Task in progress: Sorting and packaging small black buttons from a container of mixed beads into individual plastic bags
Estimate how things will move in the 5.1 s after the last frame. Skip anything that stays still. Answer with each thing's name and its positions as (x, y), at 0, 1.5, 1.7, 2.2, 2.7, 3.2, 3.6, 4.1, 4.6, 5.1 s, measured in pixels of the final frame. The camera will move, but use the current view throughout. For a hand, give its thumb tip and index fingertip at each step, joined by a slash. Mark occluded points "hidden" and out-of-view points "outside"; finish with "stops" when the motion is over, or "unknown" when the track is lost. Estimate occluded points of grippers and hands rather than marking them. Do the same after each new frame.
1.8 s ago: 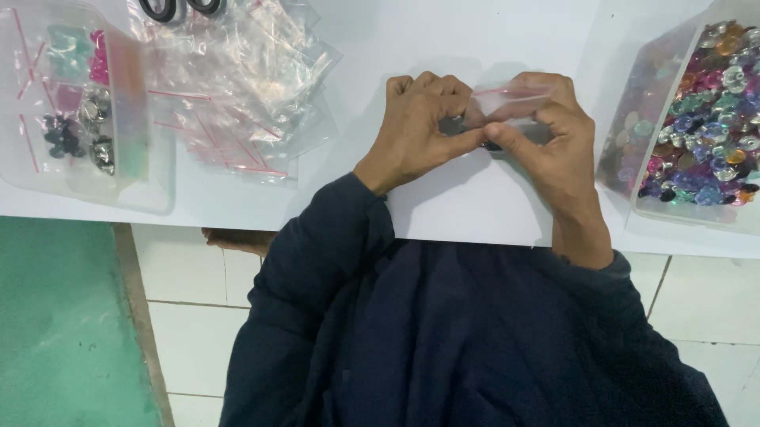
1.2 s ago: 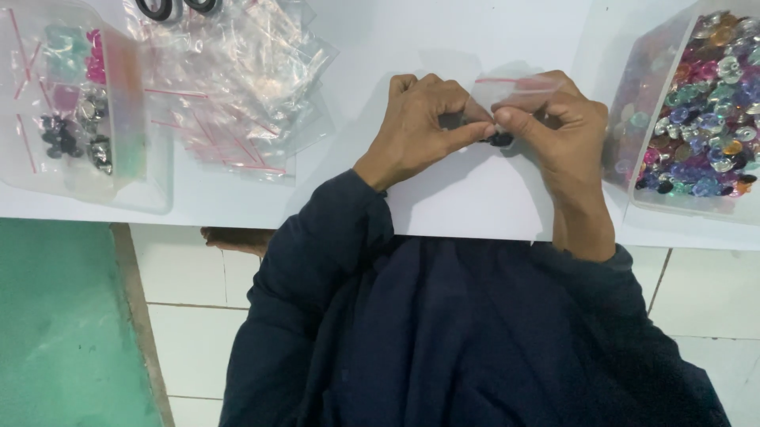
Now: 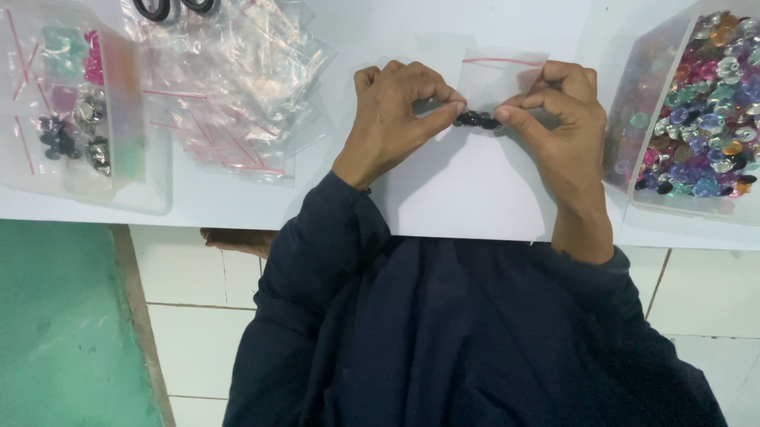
small clear zip bag with black buttons: (499, 93) (498, 111) (501, 113) (499, 114) (486, 127) (487, 125) (482, 114) (486, 112) (481, 109) (484, 120)
left hand: (463, 107)/(453, 114) (480, 130)/(474, 126) (481, 134)/(476, 131) (486, 134)/(481, 116) (481, 115)/(474, 115) (483, 115)/(473, 120) (473, 101)/(466, 117) (480, 130)/(465, 130) (477, 127)/(465, 128) (475, 112)/(468, 99)
right hand: (496, 110)/(505, 105) (492, 114)/(500, 106) (517, 98)/(523, 93) (512, 99)/(520, 93) (495, 113)/(499, 101) (497, 109)/(500, 100) (470, 128)/(478, 121) (473, 130)/(483, 125) (490, 124)/(496, 111) (504, 111)/(509, 101)

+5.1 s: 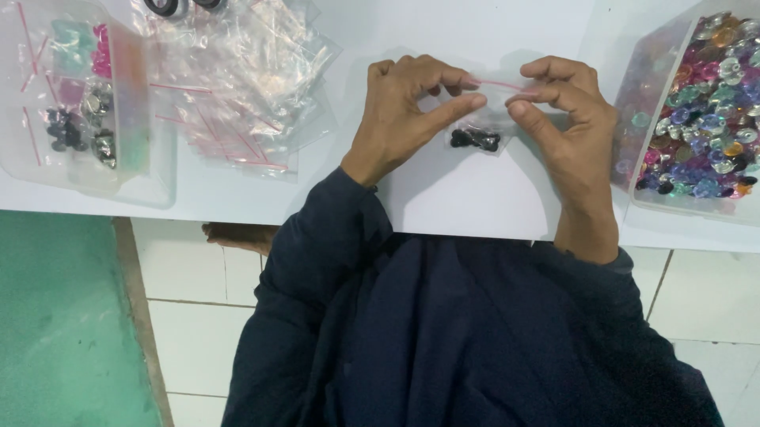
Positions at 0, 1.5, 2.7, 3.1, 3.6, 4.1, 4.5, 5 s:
left hand: (481, 105)/(474, 92) (476, 95)/(472, 101) (479, 95)/(477, 104) (478, 96)/(477, 100) (481, 98)/(478, 105) (485, 98)/(483, 100) (495, 112)/(491, 117) (479, 98)/(475, 108)
right hand: (510, 105)/(515, 95) (532, 93)/(534, 91) (524, 96)/(525, 91) (523, 99)/(528, 96) (520, 101)/(529, 101) (517, 100)/(520, 99) (506, 106)/(509, 106) (522, 102)/(528, 102)

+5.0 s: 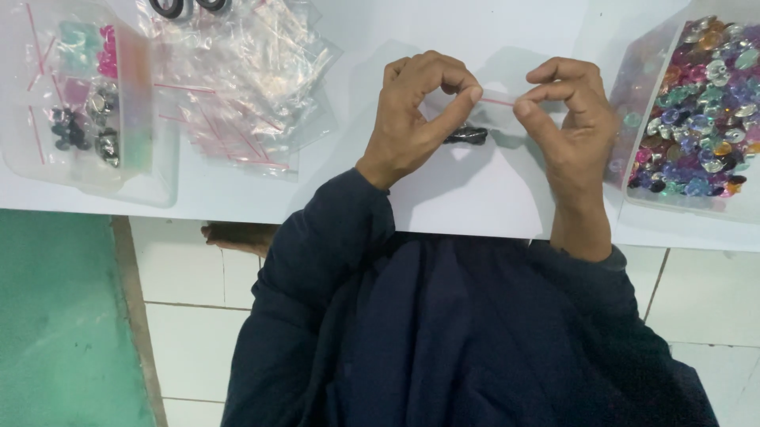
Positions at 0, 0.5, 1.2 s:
small clear zip bag with black buttons: (487, 119) (492, 115) (471, 106)
right hand: (519, 99)/(525, 99) (466, 125)/(472, 127) (455, 134)/(463, 127)

